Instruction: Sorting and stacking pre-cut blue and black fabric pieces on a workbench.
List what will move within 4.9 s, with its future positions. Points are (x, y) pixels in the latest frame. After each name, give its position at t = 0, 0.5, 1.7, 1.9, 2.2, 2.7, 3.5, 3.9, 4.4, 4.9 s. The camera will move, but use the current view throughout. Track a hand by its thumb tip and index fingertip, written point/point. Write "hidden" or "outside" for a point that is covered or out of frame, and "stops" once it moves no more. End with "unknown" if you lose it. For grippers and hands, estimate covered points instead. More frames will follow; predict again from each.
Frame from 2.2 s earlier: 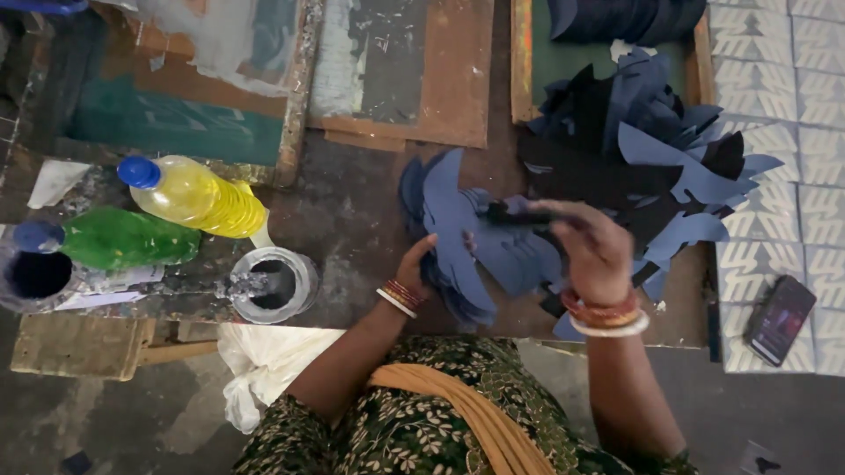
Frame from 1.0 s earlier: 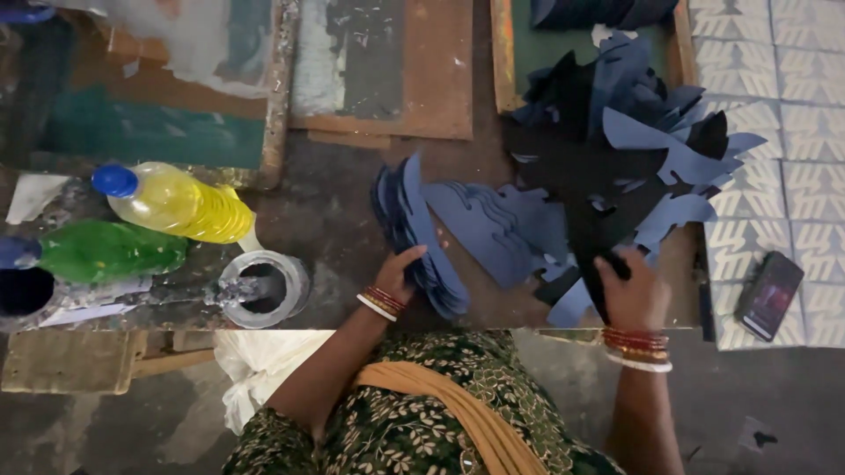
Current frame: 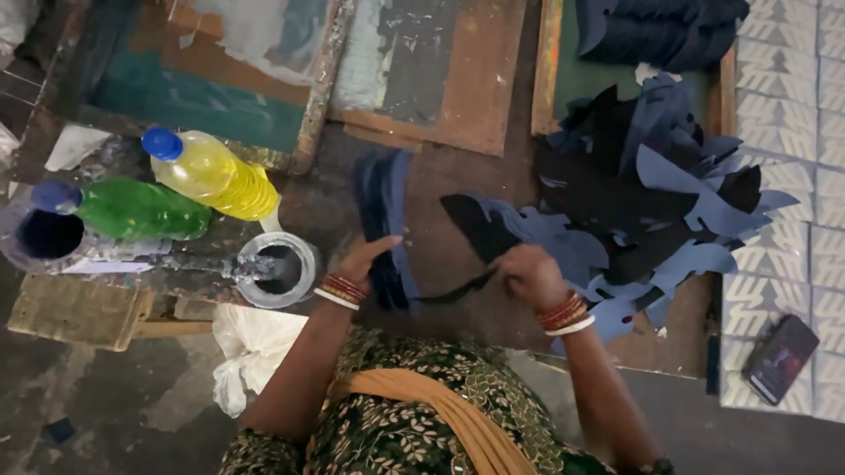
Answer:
stack of blue fabric pieces: (387, 230) (414, 233) (421, 255) (429, 255) (431, 262) (428, 254) (432, 251) (428, 253) (431, 255) (407, 225)
left hand: (392, 236)/(398, 225) (420, 247)/(436, 242) (426, 296)/(411, 238) (394, 283)/(391, 239) (383, 298)/(362, 247) (411, 287)/(387, 220) (405, 263)/(396, 221) (378, 277)/(366, 243) (392, 271)/(393, 237) (398, 265)/(381, 221)
right hand: (509, 274)/(502, 272) (488, 238)/(505, 218) (451, 268)/(445, 243) (466, 258)/(452, 232) (487, 271)/(494, 223) (468, 271)/(452, 227) (451, 263)/(440, 225) (474, 271)/(483, 228) (456, 273)/(455, 225) (442, 232)/(442, 201)

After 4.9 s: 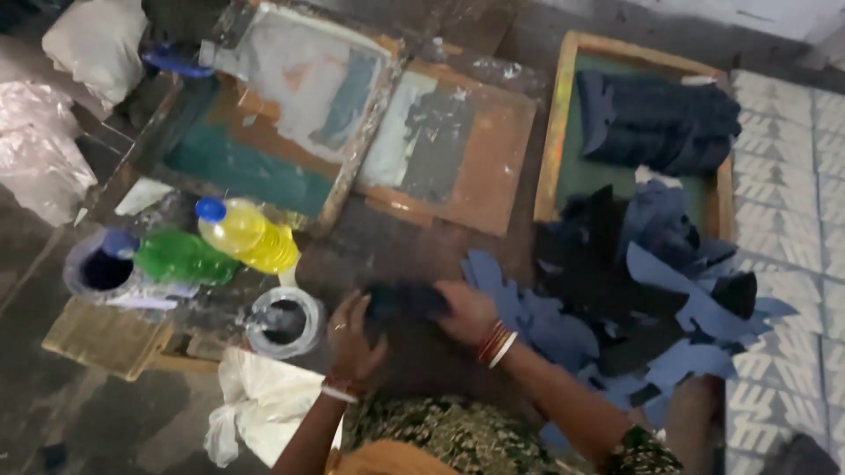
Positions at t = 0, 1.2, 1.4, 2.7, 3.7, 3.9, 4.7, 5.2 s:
stack of blue fabric pieces: (403, 303) (583, 145) stops
stack of blue fabric pieces: hidden hidden hidden (412, 302) (416, 352) (423, 327) (412, 301) (431, 325)
left hand: (387, 344)/(375, 300) (378, 345)/(364, 325) (381, 343)/(368, 323) (436, 322)/(428, 306) (442, 348)/(435, 329) (444, 344)/(442, 319) (431, 301)/(428, 306) (447, 347)/(447, 341)
right hand: (434, 315)/(437, 286) (531, 222)/(536, 215) (509, 306)/(519, 291) (489, 315)/(500, 297) (459, 360)/(452, 342) (484, 323)/(507, 307) (507, 341)/(516, 316) (523, 312)/(520, 296)

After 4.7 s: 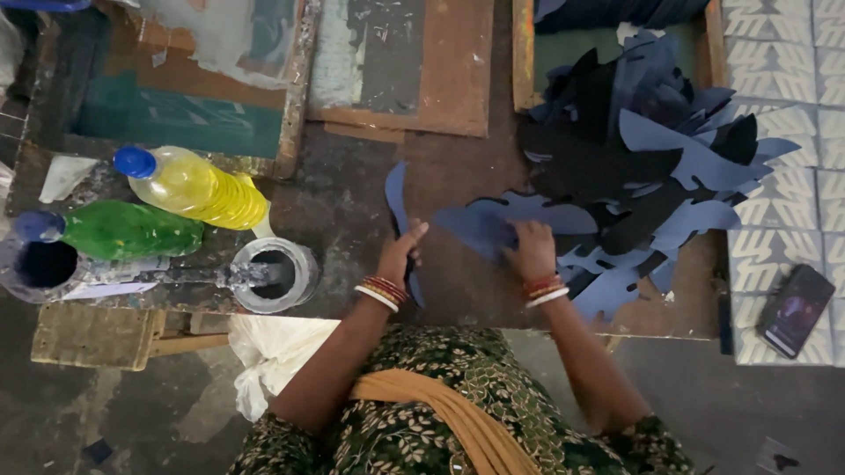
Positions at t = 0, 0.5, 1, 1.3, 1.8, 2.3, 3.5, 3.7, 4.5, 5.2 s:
stack of blue fabric pieces: (403, 231) (428, 250) (422, 239) (422, 250) (428, 242) (405, 236) (448, 229) (426, 236) stops
left hand: (422, 226)/(421, 232) (449, 268)/(448, 262) (442, 247)/(434, 230) (443, 264)/(443, 264) (438, 238)/(442, 243) (409, 227)/(416, 220) (466, 239)/(461, 219) (441, 239)/(438, 221) (434, 245)/(437, 218) (434, 232)/(439, 223)
right hand: (508, 249)/(512, 222) (519, 216)/(512, 201) (489, 276)/(483, 261) (495, 251)/(507, 225) (511, 217)/(523, 198) (497, 237)/(507, 216) (523, 218)/(527, 207) (580, 225)/(590, 203) (495, 208)/(507, 195) (482, 242)/(484, 217)

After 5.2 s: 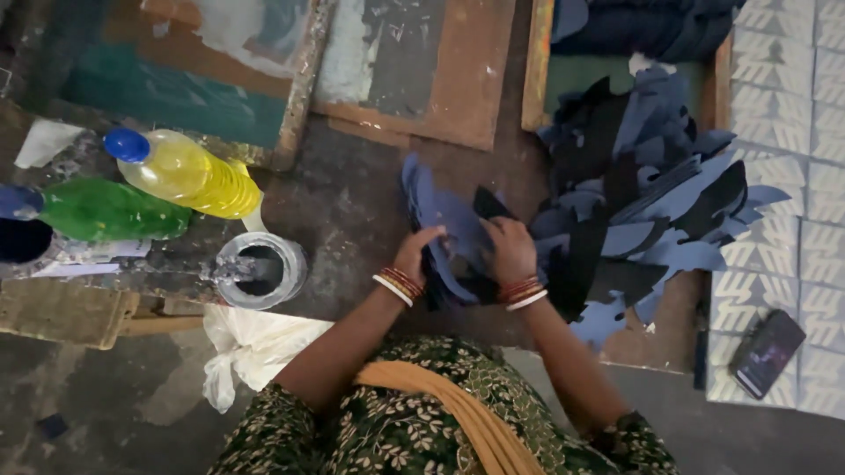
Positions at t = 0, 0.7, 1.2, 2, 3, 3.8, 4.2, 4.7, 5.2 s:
stack of blue fabric pieces: (428, 230) (418, 239) (428, 246) (430, 239) (438, 238) (444, 246) (450, 244) (439, 259) (435, 286)
left hand: (437, 232)/(442, 223) (424, 259)/(432, 243) (406, 224)/(441, 224) (441, 253)/(444, 233) (444, 243)/(456, 231) (446, 251)/(462, 252) (451, 239)/(469, 243) (439, 250)/(456, 252) (432, 277)/(449, 273)
right hand: (483, 247)/(488, 222) (465, 207)/(486, 185) (466, 242)/(456, 236) (497, 235)/(500, 225) (553, 247)/(575, 238) (556, 294)/(553, 261) (551, 290)/(551, 255) (540, 276)/(544, 250) (544, 270)/(548, 245)

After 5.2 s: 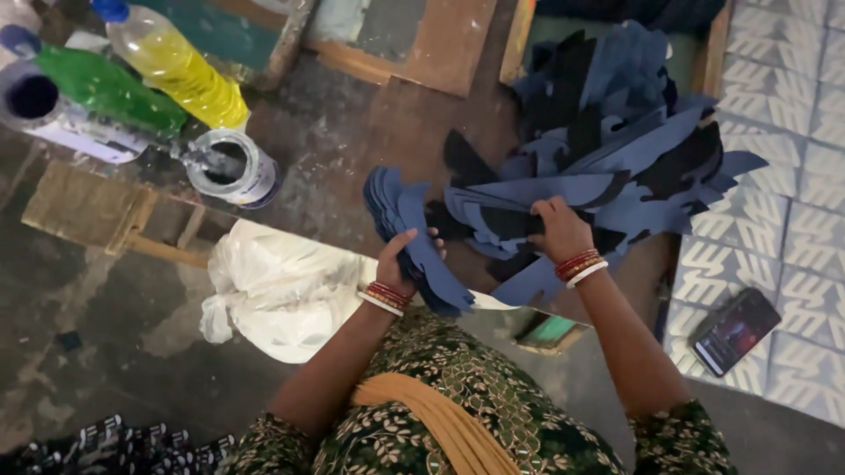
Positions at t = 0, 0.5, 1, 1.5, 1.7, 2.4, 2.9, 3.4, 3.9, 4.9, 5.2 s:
stack of blue fabric pieces: (413, 240) (419, 245) (435, 246) (408, 235) (413, 239) (437, 241) (403, 245) (415, 249) (404, 251) stops
left hand: (410, 230)/(429, 230) (416, 237)/(435, 237) (442, 253)/(458, 243) (413, 244)/(425, 228) (421, 251)/(430, 234) (432, 238)/(451, 232) (395, 237)/(413, 236) (408, 241)/(435, 240) (392, 237)/(421, 240) (395, 243)/(417, 239) (399, 242)/(420, 239)
right hand: (530, 239)/(535, 213) (542, 212)/(554, 183) (546, 256)/(531, 250) (541, 258)/(541, 253) (527, 252)/(517, 245) (466, 223)/(471, 185) (522, 246)/(517, 233) (485, 232)/(490, 210) (494, 236)/(504, 205) (506, 236)/(504, 212) (520, 219)/(514, 209)

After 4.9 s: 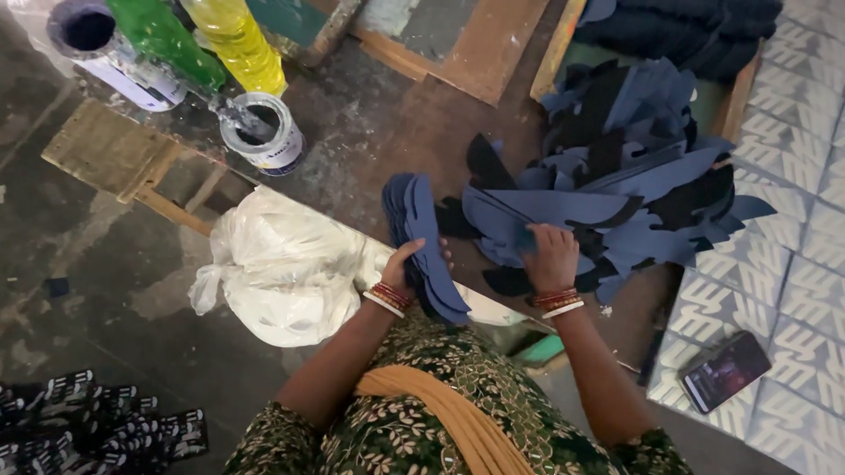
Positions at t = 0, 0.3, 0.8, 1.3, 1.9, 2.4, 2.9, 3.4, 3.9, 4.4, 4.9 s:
stack of blue fabric pieces: (422, 245) (426, 247) (418, 247) (436, 248) (420, 246) (416, 246) (420, 245) (450, 231) (457, 215) (464, 221) (459, 228)
left hand: (421, 240)/(441, 240) (425, 240)/(444, 241) (420, 247)/(438, 242) (420, 242)/(453, 236) (411, 242)/(439, 241) (409, 242)/(438, 242) (415, 242)/(441, 239) (428, 214)/(473, 221) (449, 229)/(476, 206) (450, 221)/(485, 214) (448, 225)/(478, 223)
right hand: (527, 252)/(529, 228) (541, 238)/(537, 228) (586, 192)/(605, 171) (512, 255)/(522, 229) (564, 237)/(564, 226) (606, 216)/(614, 199) (534, 189)/(553, 156) (533, 246)/(511, 234) (545, 273)/(552, 266) (532, 253)/(545, 231) (543, 262)/(554, 248)

